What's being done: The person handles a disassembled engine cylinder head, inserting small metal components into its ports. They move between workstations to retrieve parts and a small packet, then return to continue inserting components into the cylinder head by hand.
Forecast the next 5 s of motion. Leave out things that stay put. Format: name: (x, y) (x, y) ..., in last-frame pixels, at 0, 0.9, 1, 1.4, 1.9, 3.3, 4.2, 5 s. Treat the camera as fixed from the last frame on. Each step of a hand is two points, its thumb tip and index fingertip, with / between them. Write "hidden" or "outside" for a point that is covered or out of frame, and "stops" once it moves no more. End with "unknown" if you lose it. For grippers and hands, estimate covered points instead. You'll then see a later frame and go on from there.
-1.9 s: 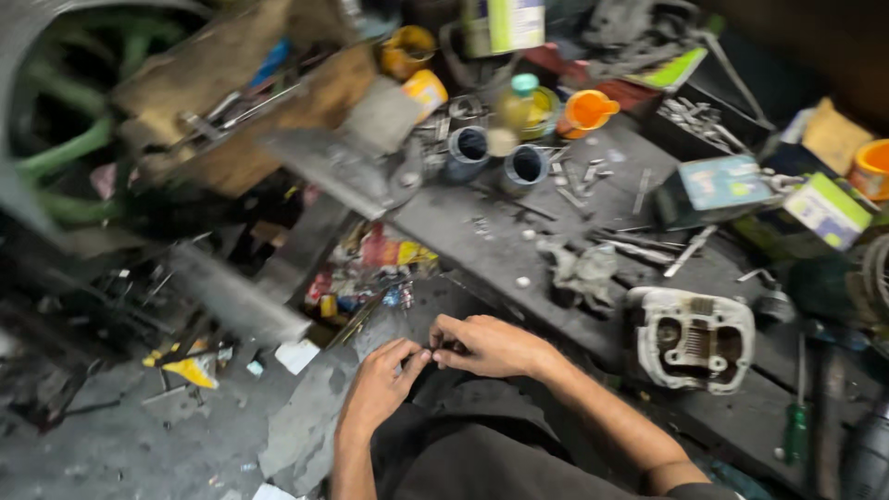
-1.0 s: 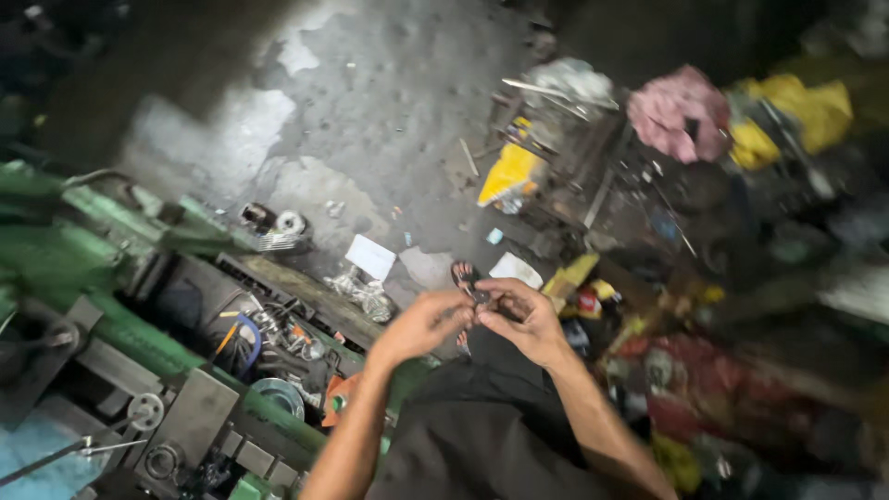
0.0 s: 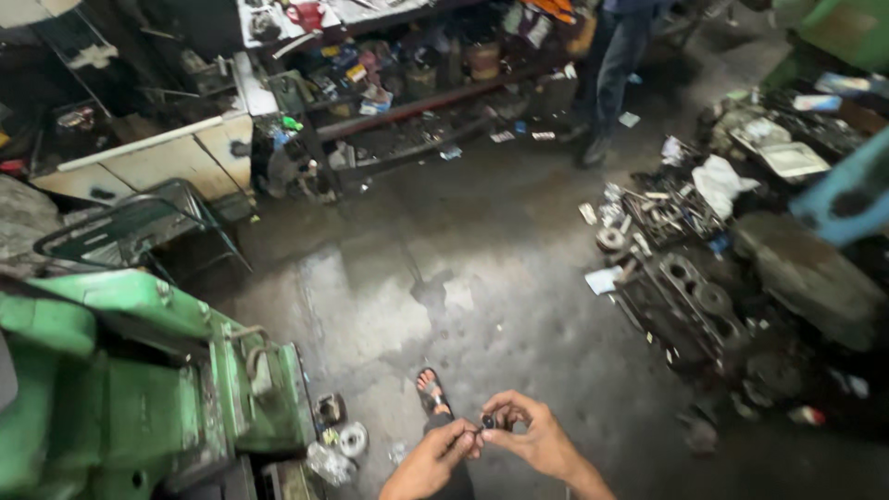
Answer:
dark engine valve: (483, 424) (456, 161) (453, 122) (459, 39) outside outside outside outside
left hand: (471, 436)/(475, 444) (433, 134)/(438, 133) (443, 111)/(447, 112) (443, 40)/(447, 42) (420, 3)/(421, 2) outside outside outside
right hand: (486, 431)/(487, 409) (457, 160)/(460, 155) (456, 136)/(459, 133) (450, 44)/(456, 42) outside outside outside outside

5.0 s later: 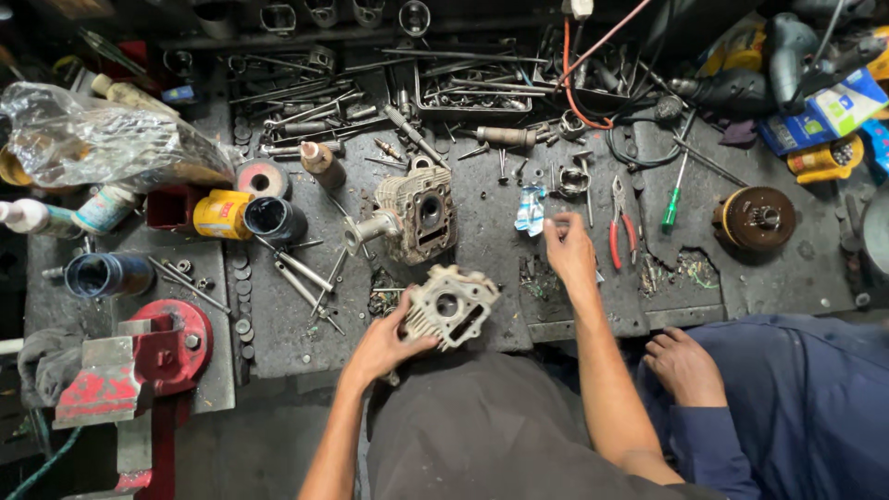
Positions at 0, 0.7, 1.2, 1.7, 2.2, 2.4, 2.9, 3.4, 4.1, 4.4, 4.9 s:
finned cylinder head with intake pipe: (449, 307) (492, 294) (498, 292) (498, 291) (478, 310) stops
small blue and white packet: (531, 208) (540, 227) (543, 227) (531, 253) (465, 275) (468, 274) (465, 273) (471, 273) (471, 275) (467, 274) (457, 253)
dark engine valve: (560, 226) (563, 236) (569, 238) (559, 254) (550, 247) (547, 245) (538, 238) hidden hidden hidden hidden
left hand: (435, 340)/(410, 283) (452, 295)/(463, 284) (463, 294)/(475, 274) (468, 308)/(456, 275) (459, 287)/(458, 258) (461, 286)/(459, 272) (461, 285)/(456, 276) (451, 291)/(457, 274) (439, 304)/(457, 284) (443, 308)/(456, 293) (470, 261)/(466, 248)
right hand: (540, 217)/(553, 211) (539, 224)/(551, 221) (544, 227)/(556, 218) (535, 262)/(538, 237) (477, 275)/(471, 263) (477, 260)/(473, 259) (512, 238)/(513, 233) (481, 274)/(477, 266) (483, 273)/(475, 266) (483, 257)/(474, 250) (470, 255)/(473, 245)

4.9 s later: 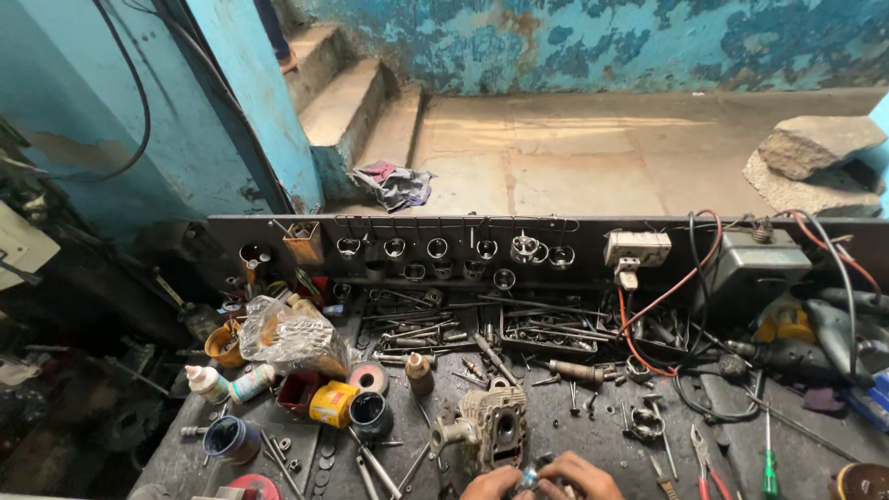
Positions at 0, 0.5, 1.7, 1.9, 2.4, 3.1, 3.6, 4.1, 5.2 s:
left hand: (543, 488)/(539, 473) (509, 476)/(512, 469) outside outside outside outside outside outside outside
right hand: (542, 484)/(545, 472) outside/(553, 486) outside outside outside outside outside outside outside

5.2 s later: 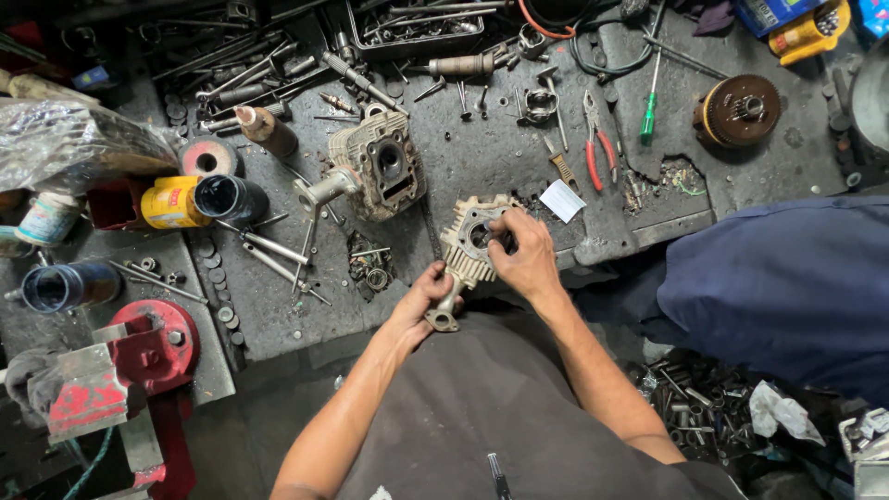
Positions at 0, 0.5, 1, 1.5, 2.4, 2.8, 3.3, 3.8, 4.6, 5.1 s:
dark engine valve: (492, 233) (491, 230) (490, 232) (494, 229) (487, 236) (487, 236) (489, 235) (489, 236) (491, 235) (509, 207)
right hand: (494, 240)/(497, 229) (496, 246)/(496, 224) (501, 252)/(489, 235) (495, 249)/(495, 227) (481, 248)/(487, 232) (484, 244)/(488, 233) (485, 244)/(489, 235) (487, 244)/(490, 234) (486, 243)/(490, 233) (518, 197)/(527, 187)

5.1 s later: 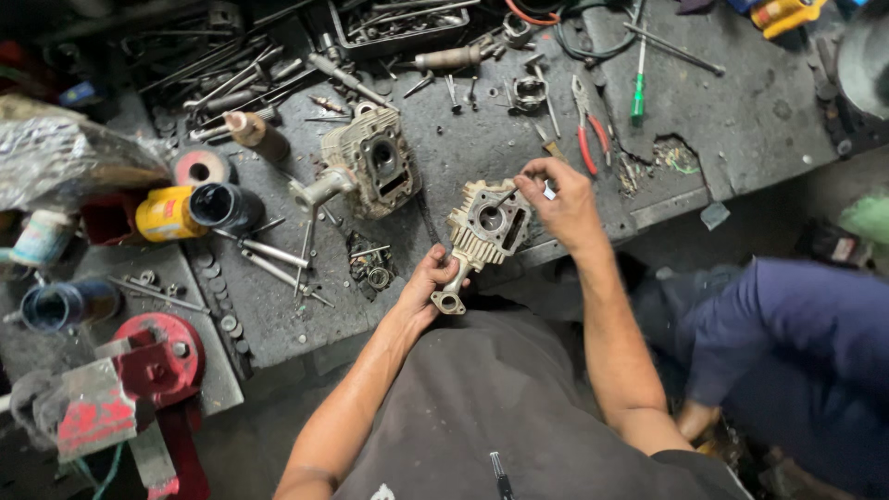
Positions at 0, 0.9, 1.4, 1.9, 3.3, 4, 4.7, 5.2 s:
finned cylinder head with intake pipe: (489, 222) (486, 223) (493, 221) (523, 224) (517, 225) stops
dark engine valve: (506, 196) hidden hidden hidden (546, 217) (537, 222) stops
left hand: (460, 259)/(448, 254) (446, 291)/(435, 271) (427, 265)/(408, 236) (509, 230)/(494, 193) (515, 259)/(482, 255) (519, 261)/(488, 255) stops
right hand: (515, 185)/(522, 175) (481, 91)/(506, 72) (532, 202)/(534, 200) (527, 284)/(528, 286) (539, 211)/(551, 204) (544, 243)/(541, 218) (540, 242)/(536, 229) (536, 236)/(534, 223)

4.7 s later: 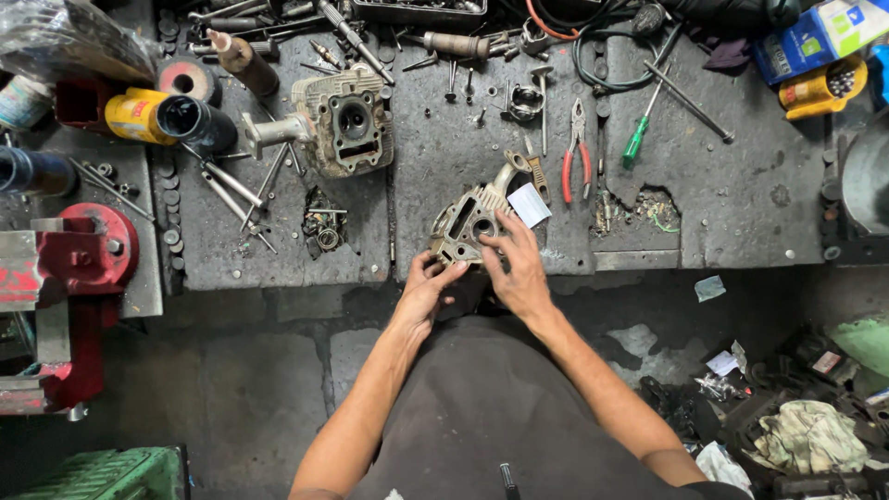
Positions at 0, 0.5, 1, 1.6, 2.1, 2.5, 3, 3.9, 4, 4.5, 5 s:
dark engine valve: (485, 233) (485, 232) (485, 231) (485, 231) (487, 228) (728, 156) (496, 225) (493, 226) (486, 236) stops
right hand: (485, 251)/(485, 237) (484, 244)/(485, 231) (483, 242)/(485, 229) (482, 241)/(484, 228) (484, 231)/(487, 219) (745, 149)/(735, 151) (503, 210)/(513, 213) (490, 237)/(498, 220) (483, 246)/(489, 228) (480, 241)/(483, 226) (480, 238)/(482, 225)

